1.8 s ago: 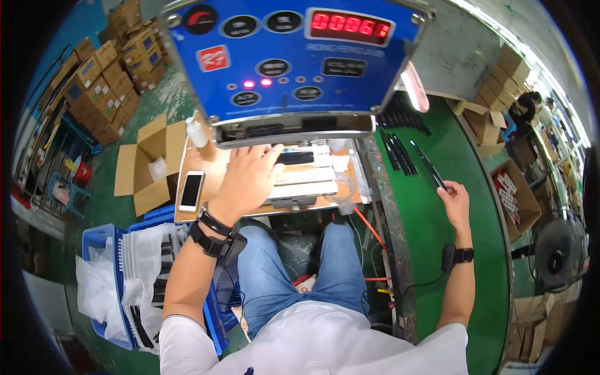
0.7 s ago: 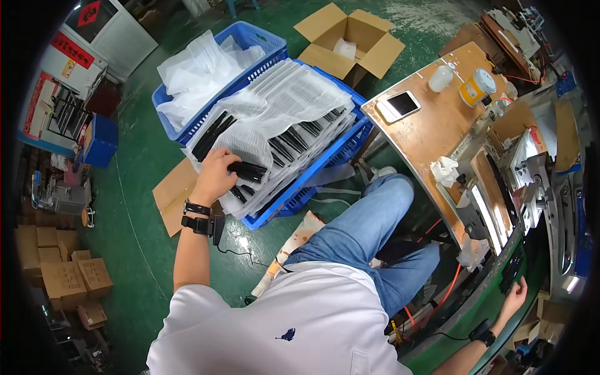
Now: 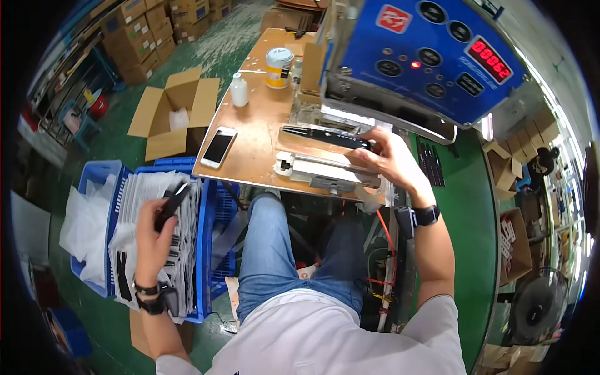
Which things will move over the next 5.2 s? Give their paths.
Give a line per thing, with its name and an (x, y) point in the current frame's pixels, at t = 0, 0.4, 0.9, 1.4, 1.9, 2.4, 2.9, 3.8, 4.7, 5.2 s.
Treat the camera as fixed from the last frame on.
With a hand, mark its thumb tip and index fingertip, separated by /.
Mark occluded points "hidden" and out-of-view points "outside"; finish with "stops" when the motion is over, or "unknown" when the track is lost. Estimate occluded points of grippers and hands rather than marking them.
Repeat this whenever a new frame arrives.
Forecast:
long black plastic part: (330, 138) (406, 150) (449, 186) (445, 155) (446, 156) (447, 157) (447, 157) hidden hidden hidden
long black plastic part: (172, 205) (324, 133) (325, 137) (325, 137) (325, 137) (333, 135) (459, 172) hidden hidden hidden
long black plastic part: hidden hidden hidden (161, 286) (151, 274) (226, 154) (323, 142) (356, 129) (356, 129) (324, 141)
long black plastic part: hidden hidden hidden hidden hidden hidden hidden (115, 276) (114, 277) (119, 199)
left hand: (171, 222)/(165, 204) (308, 141)/(314, 120) (222, 209)/(220, 190) (151, 293)/(149, 285) (148, 289)/(142, 280) (225, 170)/(225, 147) (324, 156)/(336, 131) (154, 264)/(157, 260) (120, 277)/(117, 279) (127, 209)/(124, 201)
right hand: (359, 155)/(362, 140) (417, 169)/(423, 158) (451, 199)/(456, 202) (456, 165)/(459, 155) (418, 158)/(417, 144) (364, 152)/(367, 134) (459, 193)/(460, 193) (456, 164)/(462, 153) (426, 172)/(424, 163) (364, 156)/(364, 146)

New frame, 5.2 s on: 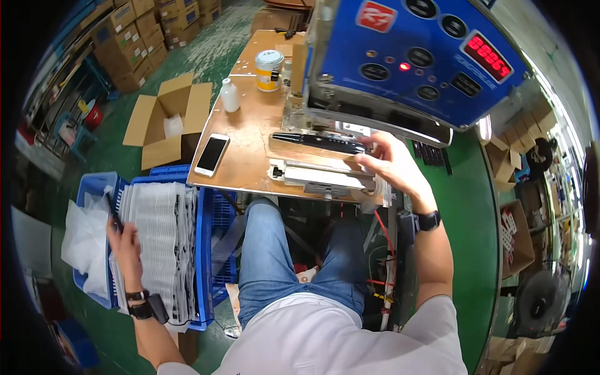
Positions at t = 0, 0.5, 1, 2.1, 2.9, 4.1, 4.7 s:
long black plastic part: (319, 142) (412, 162) (451, 173) hidden hidden hidden hidden
long black plastic part: (114, 214) (331, 134) hidden (324, 145) (435, 166) hidden hidden
long black plastic part: hidden hidden hidden (112, 259) (307, 142) (420, 166) (420, 166)
left hand: (124, 223)/(120, 215) (302, 148)/(302, 129) (189, 176)/(181, 155) (111, 266)/(114, 270) (309, 144)/(308, 127) (134, 286)/(133, 289) (139, 287)/(137, 290)
right hand: (359, 160)/(359, 148) (424, 174)/(429, 164) (456, 189)/(458, 192) (407, 157)/(405, 146) (434, 178)/(438, 171) (450, 159)/(449, 151) (381, 164)/(381, 148)

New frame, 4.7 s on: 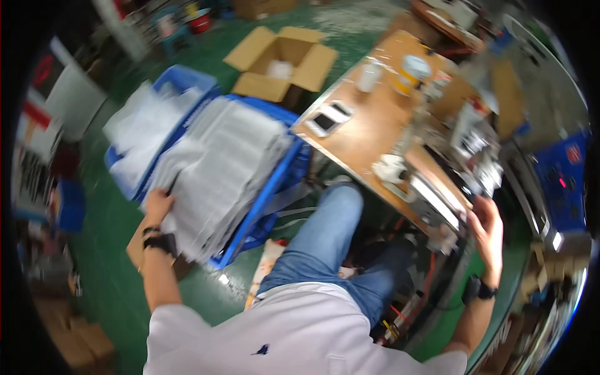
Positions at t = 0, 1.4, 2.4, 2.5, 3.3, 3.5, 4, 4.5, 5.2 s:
long black plastic part: (173, 184) (358, 137) (447, 168) (447, 168) (447, 168) (447, 168) (447, 168) (447, 168) (442, 169)
white foam sheet: (220, 173) (220, 173) (220, 173) (220, 173) (205, 165) (180, 159) (124, 122) (150, 125) (150, 125)
long black plastic part: hidden hidden hidden hidden hidden hidden (182, 159) (191, 161) (238, 117)
left hand: (172, 198)/(167, 200) (349, 159)/(358, 141) (282, 187)/(268, 166) (259, 195)/(244, 179) (213, 209)/(206, 207) (149, 161)/(147, 161) (139, 152)/(135, 146) (178, 163)/(178, 160) (227, 132)/(230, 116)
right hand: (470, 214)/(476, 201) (473, 251)/(479, 258) (466, 284)/(480, 273) (467, 283)/(480, 273) (485, 263)/(492, 254) (483, 257)/(490, 247) (473, 269)/(480, 258) (465, 269)/(473, 257) (459, 198)/(467, 184)

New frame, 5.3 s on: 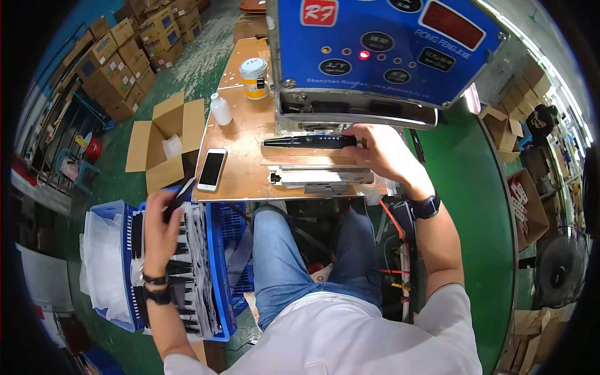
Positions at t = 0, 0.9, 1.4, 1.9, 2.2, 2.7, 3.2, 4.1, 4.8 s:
long black plastic part: (310, 142) (434, 152) (420, 135) (420, 135) (420, 135) (420, 135) (420, 135) (420, 135) hidden
long black plastic part: (179, 200) (303, 145) (303, 145) (303, 145) (313, 141) (421, 141) (430, 138) (423, 131) hidden
long black plastic part: hidden hidden (140, 301) (132, 305) (135, 298) (136, 298) (111, 294) (323, 143) (288, 145)
left hand: (178, 211)/(173, 195) (187, 234)/(178, 224) (141, 310)/(141, 311) (135, 309)/(134, 310) (134, 303)/(133, 304) (138, 302)/(135, 305) (116, 302)/(115, 305) (307, 159)/(309, 136) (145, 307)/(142, 308)
right hand: (352, 152)/(353, 133) (438, 162)/(441, 160) (441, 154)/(443, 147) (388, 153)/(385, 139) (350, 149)/(349, 132) (427, 156)/(430, 151) (430, 157)/(435, 157) (432, 191)/(444, 170) (444, 183)/(451, 166)

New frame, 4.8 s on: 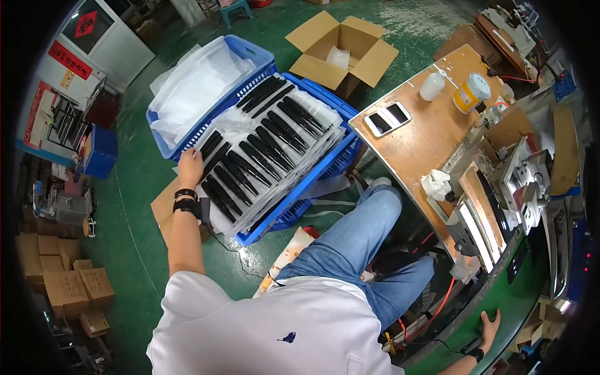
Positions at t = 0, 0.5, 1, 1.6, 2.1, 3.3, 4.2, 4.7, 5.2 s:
long black plastic part: (493, 200) (493, 200) (506, 218) (511, 301) hidden hidden hidden hidden hidden
long black plastic part: (207, 145) (192, 141) (369, 129) (459, 189) (459, 189) (506, 265) (514, 268) hidden hidden
long black plastic part: (213, 148) (213, 148) hidden hidden (205, 150) (486, 198) (477, 191) (472, 188) (498, 230)
long black plastic part: (215, 161) (215, 161) (215, 161) (215, 161) (215, 161) hidden hidden (223, 131) (453, 169)
left hand: (204, 151)/(199, 149) (191, 145)/(187, 141) (387, 149)/(397, 133) (455, 194)/(475, 181) (200, 158)/(194, 155) (475, 198)/(490, 186) (202, 160)/(196, 155) (216, 147)/(213, 138) (460, 181)/(475, 167)
right hand: (485, 314)/(499, 309) (502, 274)/(509, 265) (497, 241)/(505, 232) (498, 309)/(497, 314) (507, 282)/(511, 281) (508, 286)/(515, 281) (511, 284)/(514, 282) (507, 258)/(510, 249) (506, 266)/(517, 255)

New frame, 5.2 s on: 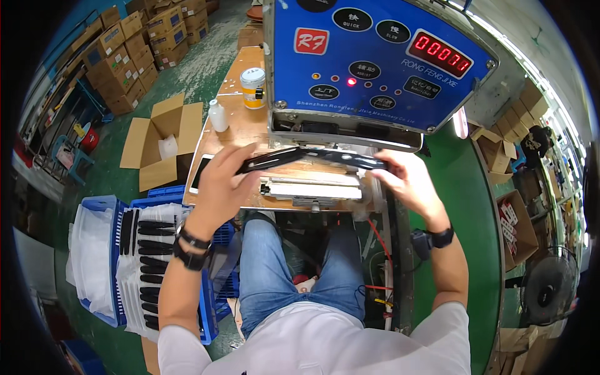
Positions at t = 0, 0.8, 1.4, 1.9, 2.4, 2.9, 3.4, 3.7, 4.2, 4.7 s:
long black plastic part: (272, 158) (314, 146) (339, 139) (335, 142) (317, 159) (450, 180) (428, 144) hidden hidden hidden
long black plastic part: hidden hidden (165, 303) (160, 287) (137, 225) (125, 224) (138, 208) (248, 161) (328, 158) hidden
left hand: (254, 172)/(253, 152) (137, 298)/(131, 300) (149, 307)/(147, 308) (145, 283)/(139, 284) (134, 239)/(130, 241) (128, 238)/(125, 243) (138, 230)/(133, 226) (239, 169)/(238, 156) (318, 196)/(332, 155) (327, 169)/(337, 133)
right hand: (377, 173)/(380, 154) (431, 163)/(436, 161) (415, 146)/(411, 135) (358, 161)/(359, 146) (348, 174)/(348, 156) (451, 194)/(456, 195) (435, 164)/(440, 159) (441, 189)/(444, 178) (377, 355)/(376, 350) outside

